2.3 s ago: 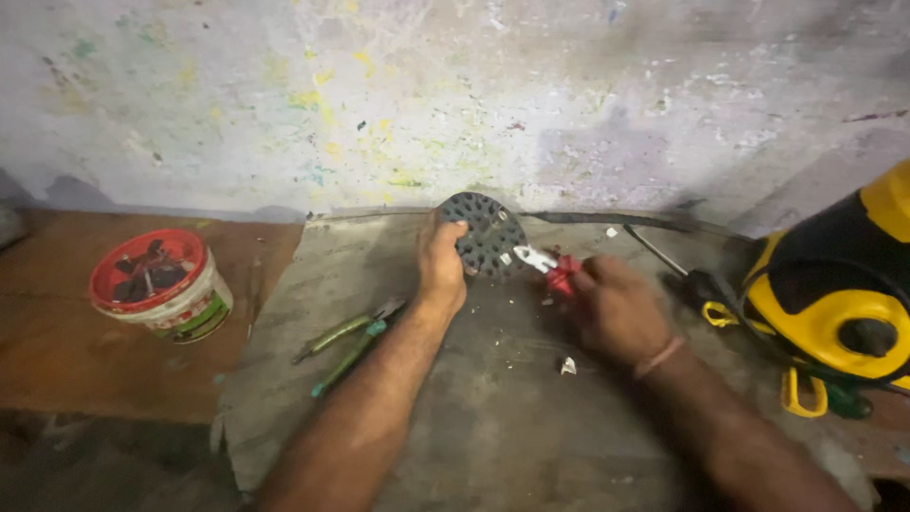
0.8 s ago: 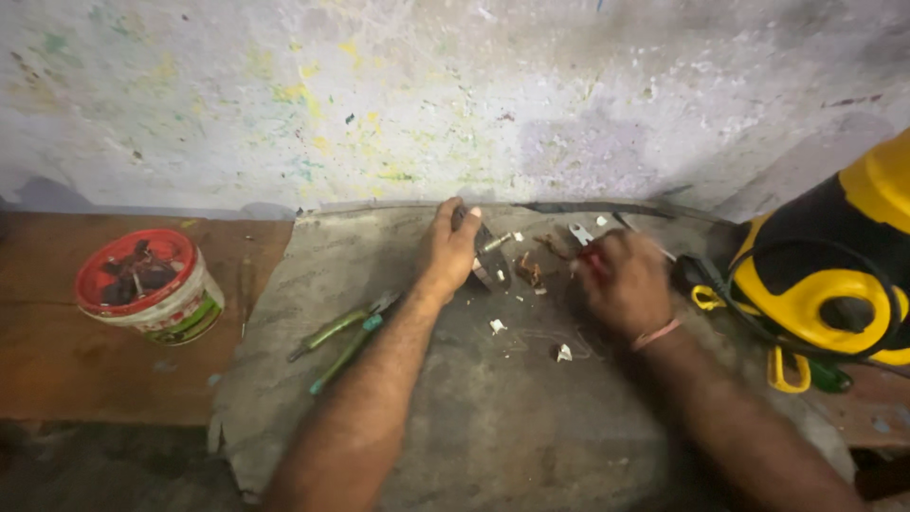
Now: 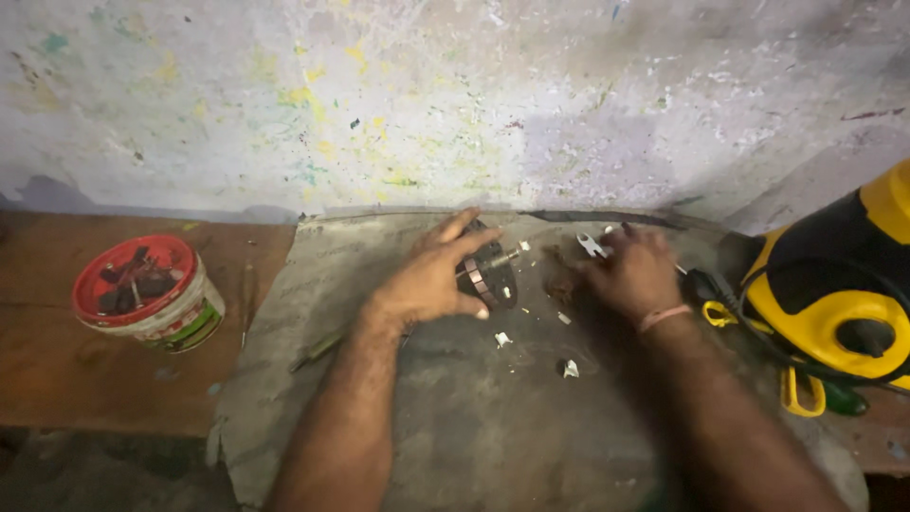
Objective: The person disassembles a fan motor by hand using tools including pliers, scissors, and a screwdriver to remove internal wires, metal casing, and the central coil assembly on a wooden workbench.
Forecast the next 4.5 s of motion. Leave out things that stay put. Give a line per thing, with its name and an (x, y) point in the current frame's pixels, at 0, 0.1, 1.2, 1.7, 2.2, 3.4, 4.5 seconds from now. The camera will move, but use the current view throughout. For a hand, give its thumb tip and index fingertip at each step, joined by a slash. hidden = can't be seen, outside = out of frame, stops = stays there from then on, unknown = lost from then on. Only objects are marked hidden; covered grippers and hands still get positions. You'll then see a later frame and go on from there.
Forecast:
round black motor stator with shaft: (482, 269) (485, 269) (510, 252) (504, 259) (502, 256) (495, 258) (508, 250)
red-handled pliers: (600, 252) (606, 259) (638, 275) stops
left hand: (487, 322)/(501, 229) (489, 312)/(499, 240) (512, 260)/(528, 233) (516, 266)/(526, 233) (512, 265)/(525, 223) (388, 311)/(381, 296) (525, 262)/(513, 226)
right hand: (581, 265)/(604, 242) (597, 281)/(625, 258) (547, 288)/(556, 258) (530, 261)/(538, 258) (566, 262)/(569, 266) (664, 229)/(680, 224) (735, 356)/(755, 335)

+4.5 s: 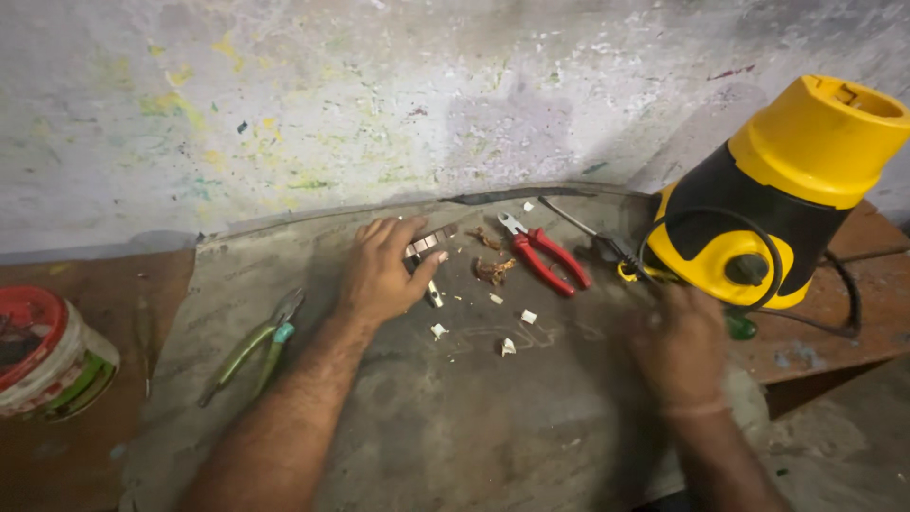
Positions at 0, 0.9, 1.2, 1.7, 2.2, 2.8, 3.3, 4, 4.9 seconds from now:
round black motor stator with shaft: (424, 246) (417, 250) (416, 250) (414, 252) (414, 252) (410, 240) (399, 243) (406, 234) (406, 244)
yellow-handled scissors: (643, 282) (651, 339) (634, 307) (508, 274) (510, 265) (557, 204) (511, 230) (469, 258) (474, 260)
left hand: (441, 256)/(422, 221) (416, 235)/(404, 216) (414, 241)/(402, 209) (475, 299)/(477, 266) (466, 282)/(470, 264) (408, 250)/(397, 232) (399, 210)/(387, 210) (403, 219)/(388, 214) (408, 223)/(393, 215)
right hand: (640, 311)/(653, 289) (674, 400)/(672, 388) (741, 357)/(749, 363) (588, 223)/(601, 216) (488, 295)/(481, 263) (527, 203)/(520, 194) (485, 231)/(482, 218) (450, 254)/(446, 235) (449, 255)/(449, 245)

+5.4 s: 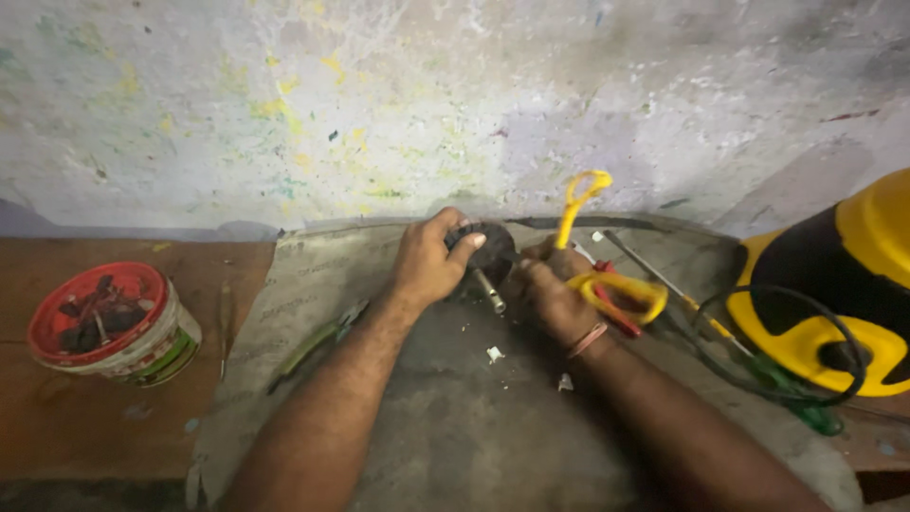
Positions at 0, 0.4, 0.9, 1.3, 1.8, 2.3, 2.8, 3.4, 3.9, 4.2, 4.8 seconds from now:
yellow-handled scissors: (560, 269) (547, 275) (538, 282) (562, 266) (539, 282) (543, 281) (559, 270) (605, 271) (545, 287) (575, 266) (543, 285)
right hand: (528, 264)/(524, 258) (519, 270)/(519, 257) (518, 267)/(516, 254) (528, 258)/(520, 250) (513, 265)/(514, 255) (517, 267)/(515, 255) (525, 260)/(517, 255) (567, 254)/(555, 243) (520, 276)/(517, 256) (539, 258)/(528, 252) (525, 274)/(519, 256)

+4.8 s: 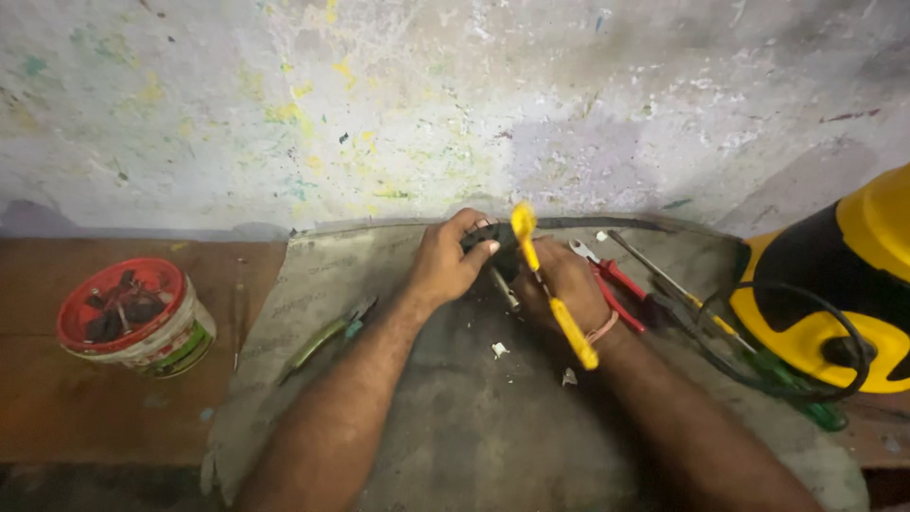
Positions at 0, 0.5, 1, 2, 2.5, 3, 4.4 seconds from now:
yellow-handled scissors: (545, 287) (552, 277) (565, 278) (568, 275) (605, 260) (598, 272) (561, 278)
right hand: (527, 276)/(522, 259) (522, 261)/(532, 259) (528, 258)/(527, 256) (532, 258)/(526, 258) (583, 235)/(577, 236) (557, 260)/(556, 248) (527, 267)/(523, 269)

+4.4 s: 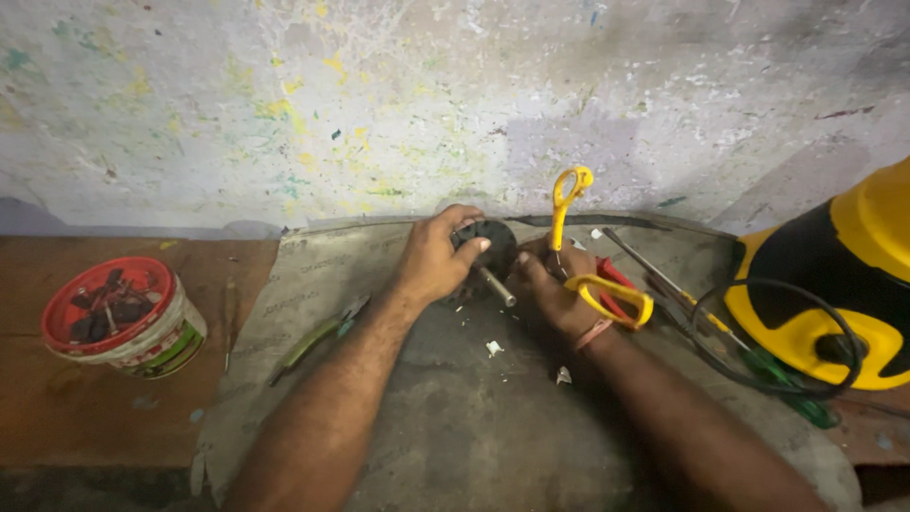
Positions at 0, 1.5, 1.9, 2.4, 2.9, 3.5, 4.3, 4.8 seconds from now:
right hand: (524, 258)/(520, 260) (523, 255)/(525, 249) (524, 255)/(521, 254) (528, 251)/(528, 248) (526, 252)/(524, 253) (529, 263)/(529, 259) (537, 256)/(534, 246) (535, 254)/(529, 245)

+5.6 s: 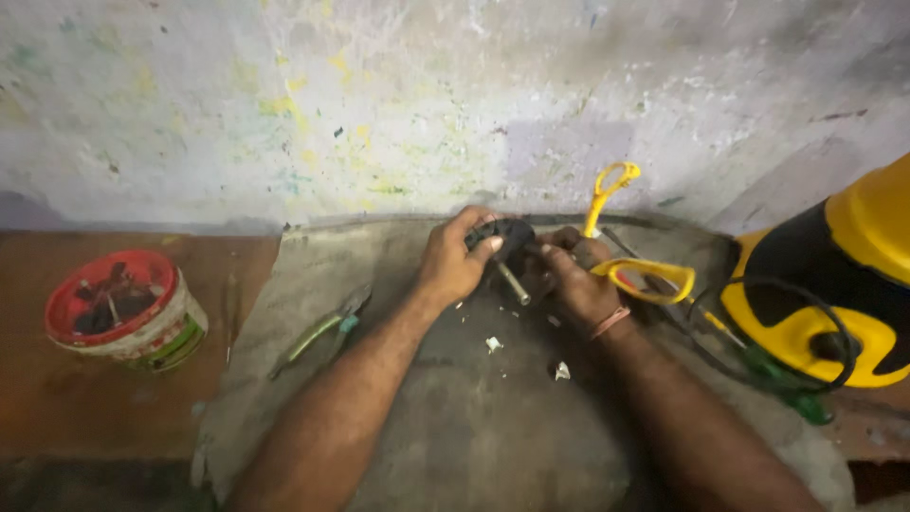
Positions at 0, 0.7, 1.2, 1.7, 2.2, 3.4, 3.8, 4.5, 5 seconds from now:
yellow-handled scissors: (586, 257) (571, 266) (622, 246) (592, 260) (573, 261) (566, 261) (624, 249) (600, 251) (587, 268)
right hand: (544, 248)/(538, 242) (539, 252)/(537, 247) (588, 227)/(573, 227) (555, 246)/(543, 248) (538, 250)/(531, 253) (534, 256)/(533, 253) (584, 227)/(569, 230) (560, 235)/(548, 240) (553, 250)/(547, 246)

